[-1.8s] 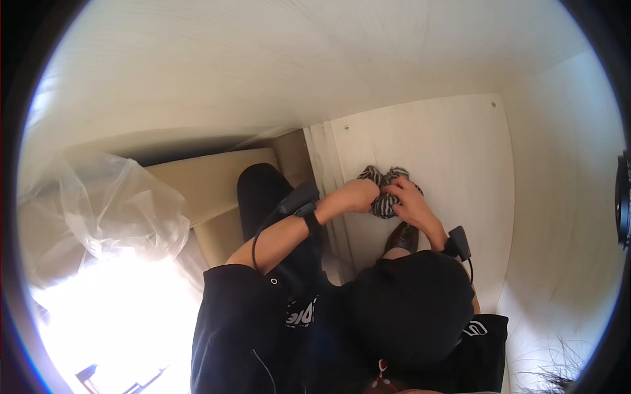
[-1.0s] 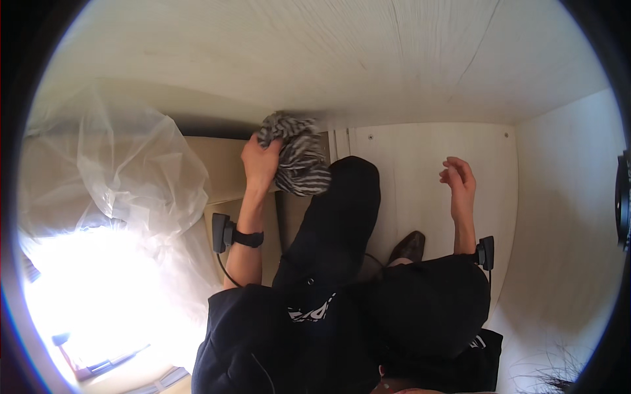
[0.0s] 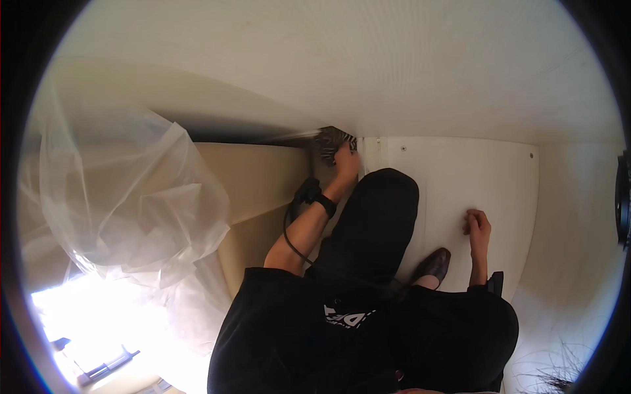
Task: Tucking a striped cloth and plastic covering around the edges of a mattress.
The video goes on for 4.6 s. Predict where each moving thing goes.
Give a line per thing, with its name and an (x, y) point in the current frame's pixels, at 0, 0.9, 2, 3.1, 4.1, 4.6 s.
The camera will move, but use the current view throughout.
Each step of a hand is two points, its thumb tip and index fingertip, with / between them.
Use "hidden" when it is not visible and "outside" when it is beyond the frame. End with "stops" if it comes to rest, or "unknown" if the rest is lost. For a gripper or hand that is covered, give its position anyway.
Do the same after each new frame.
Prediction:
black-and-white striped cloth: (332, 143) (324, 146) (325, 150) (330, 155) (333, 161) (323, 159)
left hand: (355, 150)/(347, 143) (313, 134)/(305, 135) (345, 141)/(342, 145) (307, 136)/(302, 137) (344, 169)/(338, 164) (339, 155)/(318, 151)
right hand: (472, 215)/(469, 212) (474, 220)/(470, 217) (474, 221)/(470, 220) stops

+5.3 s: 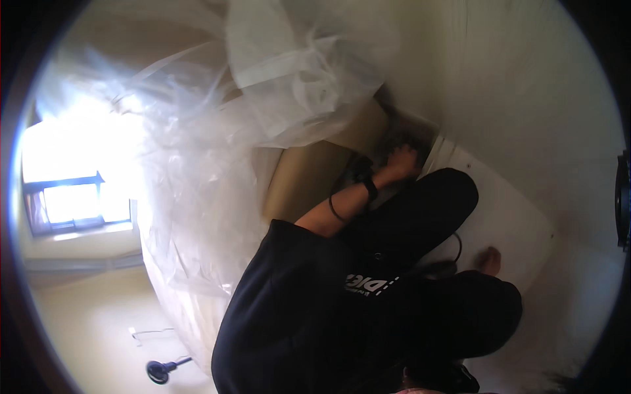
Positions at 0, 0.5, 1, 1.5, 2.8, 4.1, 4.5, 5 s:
black-and-white striped cloth: (402, 146) (401, 162) (401, 162) (399, 163) (479, 161) (476, 182) (470, 182) (503, 195)
left hand: (416, 168)/(412, 154) (337, 173)/(334, 172) (369, 172)/(365, 162) (404, 169)/(398, 168) (452, 100)/(448, 117) (419, 172)/(422, 166) (438, 147)/(440, 143) (478, 178)/(476, 171)
right hand: (492, 250)/(490, 247) (490, 225)/(486, 223) (484, 236)/(481, 233) (488, 250)/(484, 246) (522, 188)/(516, 185) (532, 201)/(535, 184) (524, 208)/(527, 200) (526, 199)/(523, 188)

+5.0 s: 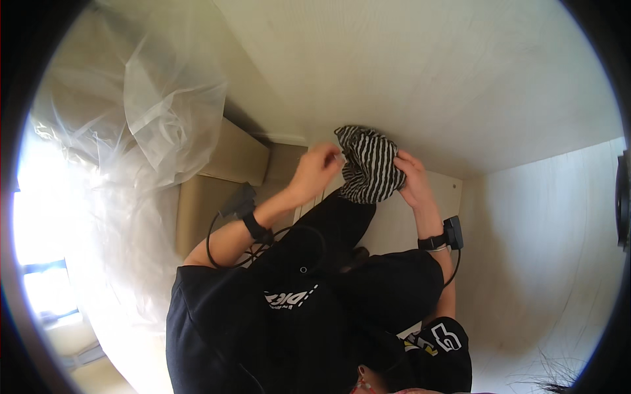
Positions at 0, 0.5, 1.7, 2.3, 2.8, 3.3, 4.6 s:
black-and-white striped cloth: (370, 164) (359, 169) (364, 184) (371, 191) (404, 170) (381, 175) (192, 201)
left hand: (339, 161)/(337, 157) (339, 123)/(345, 127) (345, 153)/(346, 161) (361, 146)/(374, 160) (371, 171)/(372, 152) (374, 172)/(373, 157) (187, 189)/(178, 179)
right hand: (396, 159)/(390, 152) (383, 184)/(383, 178) (394, 196)/(384, 185) (397, 175)/(383, 171) (431, 166)/(419, 155) (395, 178)/(382, 170) (400, 178)/(394, 177)

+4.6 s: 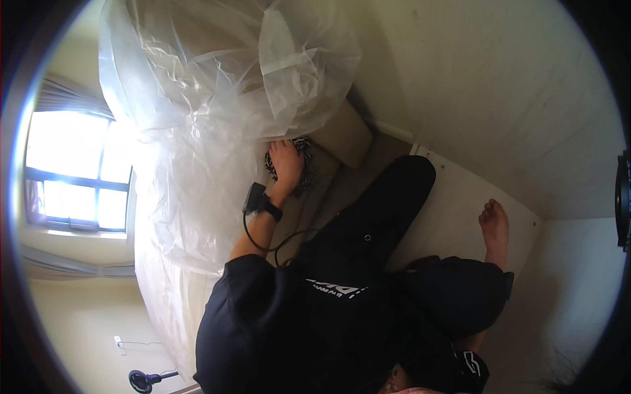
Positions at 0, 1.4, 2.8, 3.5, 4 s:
black-and-white striped cloth: (296, 160) (438, 176) (395, 120) (389, 116) (391, 116)
translucent plastic covering: (212, 138) (211, 143) (211, 133) (227, 123) (237, 124)
left hand: (291, 148)/(286, 136) (262, 210)/(256, 209) (157, 212)/(154, 196) (311, 140)/(306, 134) (313, 181)/(304, 180)
right hand: (495, 202)/(490, 200) (460, 164)/(458, 154) (391, 79)/(381, 84) stops

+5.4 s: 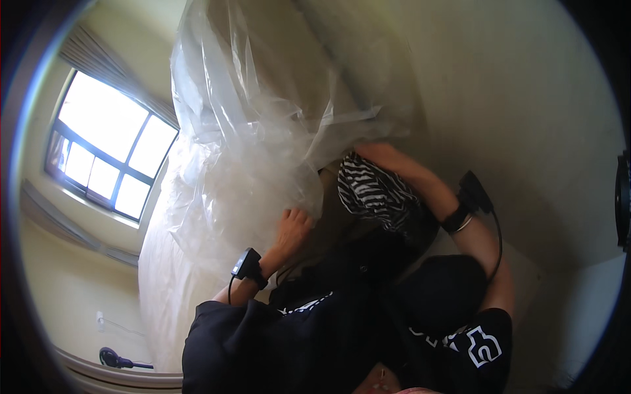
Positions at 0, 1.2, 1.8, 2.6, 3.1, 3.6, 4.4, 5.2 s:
black-and-white striped cloth: (377, 193) (416, 174) (414, 181) (406, 167) (410, 165) (412, 163) (410, 160) (387, 165)
translucent plastic covering: (256, 153) (253, 140) (261, 134) (258, 151) (259, 140) (256, 148) (258, 158) (247, 188)
left hand: (308, 227)/(308, 222) (227, 139)/(215, 148) (274, 158)/(268, 149) (316, 191)/(316, 187) (330, 178)/(327, 163) (349, 180)/(347, 166) (329, 159)/(318, 150) (387, 175)/(376, 161)
right hand: (361, 150)/(351, 156) (407, 140)/(402, 145) (395, 146)/(385, 153) (398, 130)/(392, 136) (396, 130)/(392, 138) (396, 131)/(392, 140) (390, 133)/(388, 142) (392, 146)/(386, 145)

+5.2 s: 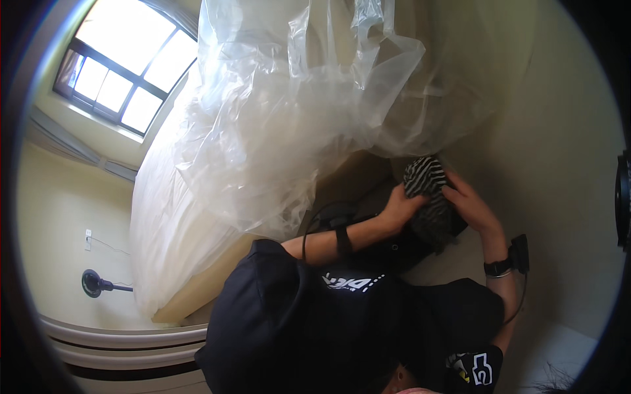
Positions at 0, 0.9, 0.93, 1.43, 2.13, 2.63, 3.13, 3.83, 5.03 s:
black-and-white striped cloth: (429, 195) (300, 200) (297, 204) (253, 262) (324, 170) (411, 187) (441, 203) (439, 205) (436, 204)
translucent plastic covering: (276, 128) (276, 128) (276, 128) (276, 128) (276, 128) (276, 128) (293, 110) (276, 106) (273, 129)
left hand: (424, 206)/(418, 179) (297, 193)/(295, 187) (289, 201)/(288, 194) (249, 250)/(246, 241) (324, 184)/(329, 168) (396, 197)/(404, 182) (326, 173)/(325, 157) (349, 172)/(342, 145) (216, 193)/(216, 197)
right hand: (445, 183)/(437, 172) (455, 194)/(449, 191) (454, 192)/(448, 189) (453, 192)/(447, 189) (450, 195)/(446, 192) (450, 199)/(454, 180) (454, 200)/(455, 182) (454, 199)/(458, 182) (449, 198)/(451, 179)

